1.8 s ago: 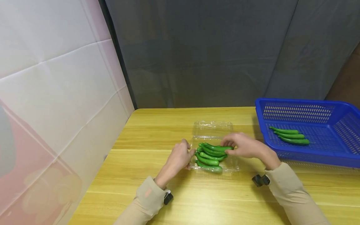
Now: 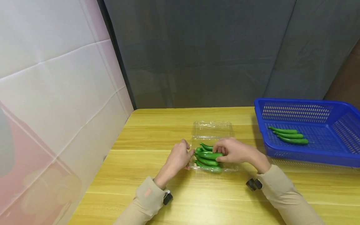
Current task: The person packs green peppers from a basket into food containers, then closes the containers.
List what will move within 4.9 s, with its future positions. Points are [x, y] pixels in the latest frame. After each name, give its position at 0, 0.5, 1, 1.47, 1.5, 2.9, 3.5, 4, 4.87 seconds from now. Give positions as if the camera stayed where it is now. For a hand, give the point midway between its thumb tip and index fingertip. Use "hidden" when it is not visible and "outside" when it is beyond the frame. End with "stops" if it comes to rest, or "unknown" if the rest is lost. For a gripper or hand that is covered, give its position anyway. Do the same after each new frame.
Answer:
green pepper: [210, 156] [209, 159] [207, 162] stops
right hand: [207, 156] [207, 160] [206, 163] [207, 164] [207, 164] [208, 159] [215, 148] [220, 143] [231, 136]

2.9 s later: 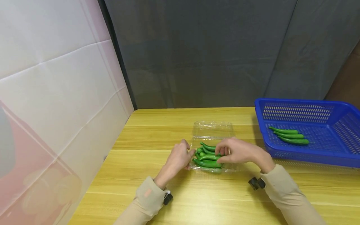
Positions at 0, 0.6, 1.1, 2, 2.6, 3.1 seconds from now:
right hand: [209, 159] [215, 149] [221, 143] [231, 137] [240, 132] unknown

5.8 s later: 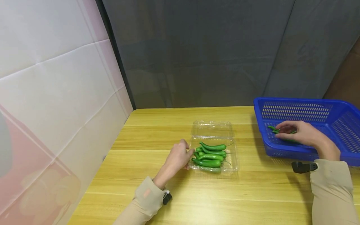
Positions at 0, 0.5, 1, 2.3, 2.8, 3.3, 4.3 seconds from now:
green pepper: hidden hidden hidden hidden hidden [283, 142] [286, 131]
right hand: [266, 133] [269, 138] [273, 142] unknown

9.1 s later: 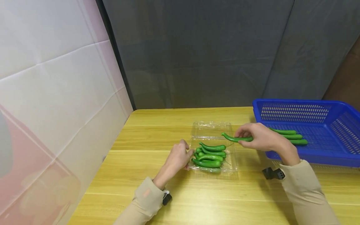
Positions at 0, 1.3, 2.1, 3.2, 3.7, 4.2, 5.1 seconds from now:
green pepper: [236, 139] [225, 146] [219, 150] [213, 155] [212, 156] [209, 159] [209, 159]
right hand: [229, 140] [218, 146] [212, 151] [208, 156] [206, 157] [201, 159] [203, 161]

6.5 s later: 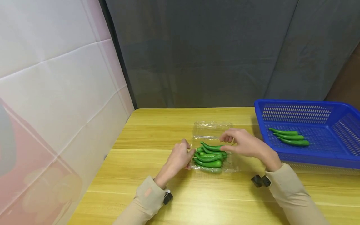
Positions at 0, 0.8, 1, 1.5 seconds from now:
right hand: [212, 145] [226, 133] [229, 131] unknown

